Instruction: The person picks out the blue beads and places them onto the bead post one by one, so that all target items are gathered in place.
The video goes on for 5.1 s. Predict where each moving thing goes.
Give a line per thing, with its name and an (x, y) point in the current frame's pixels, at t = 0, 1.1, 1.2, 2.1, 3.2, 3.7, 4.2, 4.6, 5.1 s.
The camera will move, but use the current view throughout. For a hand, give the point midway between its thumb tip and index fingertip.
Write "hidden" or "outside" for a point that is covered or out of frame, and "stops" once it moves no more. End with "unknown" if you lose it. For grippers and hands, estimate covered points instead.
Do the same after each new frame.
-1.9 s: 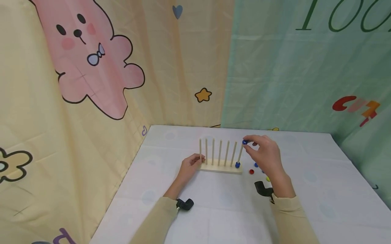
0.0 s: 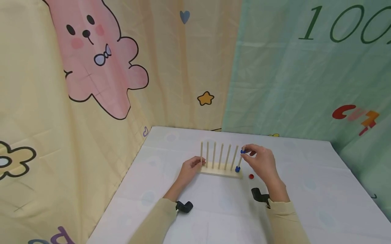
blue bead: (243, 152) (241, 157) (241, 157) (239, 161) (237, 166) stops
right hand: (241, 153) (239, 159) (239, 159) (238, 163) (236, 167) (242, 166) (255, 166) (259, 168) (257, 169)

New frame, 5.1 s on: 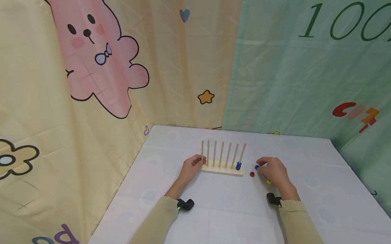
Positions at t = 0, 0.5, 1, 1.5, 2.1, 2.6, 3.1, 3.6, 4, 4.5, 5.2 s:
blue bead: (257, 167) (255, 167) (256, 167) (257, 164) (258, 161) (258, 156) (257, 151) (254, 144) (253, 142) (248, 143) (246, 143)
right hand: (257, 167) (255, 170) (255, 169) (255, 166) (257, 162) (256, 158) (255, 153) (252, 145) (252, 143) (246, 143) (244, 143)

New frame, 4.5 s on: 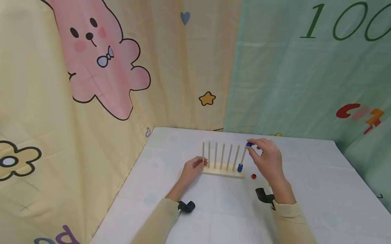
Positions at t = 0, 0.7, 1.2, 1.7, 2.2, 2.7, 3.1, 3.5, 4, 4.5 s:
blue bead: (249, 144) (248, 145) (247, 145) (246, 146) (245, 149) (245, 149) (245, 149) (244, 151) stops
right hand: (247, 145) (245, 145) (245, 145) (244, 146) (244, 149) (244, 149) (244, 150) (244, 152) (243, 154) (243, 156)

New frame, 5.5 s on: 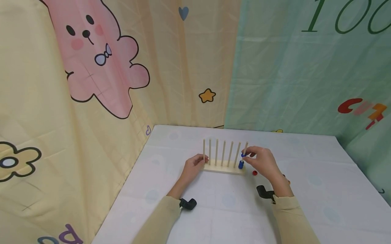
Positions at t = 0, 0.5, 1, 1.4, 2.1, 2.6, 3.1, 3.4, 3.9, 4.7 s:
right hand: (242, 157) (241, 161) (241, 162) (240, 163) (245, 162) (256, 161) (266, 167) (267, 170) (267, 172) (266, 175)

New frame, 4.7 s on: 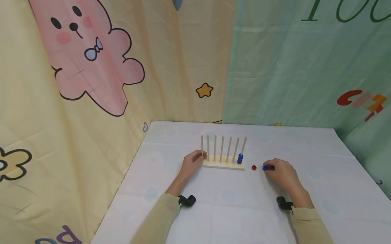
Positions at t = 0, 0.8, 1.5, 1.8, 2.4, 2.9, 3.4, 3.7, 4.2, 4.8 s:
blue bead: (265, 168) (264, 170) (264, 169) (264, 168) (264, 165) (262, 162) (260, 160) (260, 157) (259, 153) (257, 148)
right hand: (265, 170) (264, 172) (264, 171) (263, 170) (263, 168) (260, 165) (259, 162) (259, 160) (258, 155) (256, 151)

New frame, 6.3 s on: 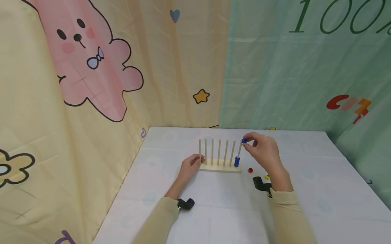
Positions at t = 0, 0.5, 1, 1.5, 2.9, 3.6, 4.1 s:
blue bead: (244, 141) (242, 140) (242, 140) (241, 141) (241, 144) (240, 149) (239, 151)
right hand: (243, 143) (241, 142) (240, 142) (240, 143) (239, 146) (238, 149) (238, 152)

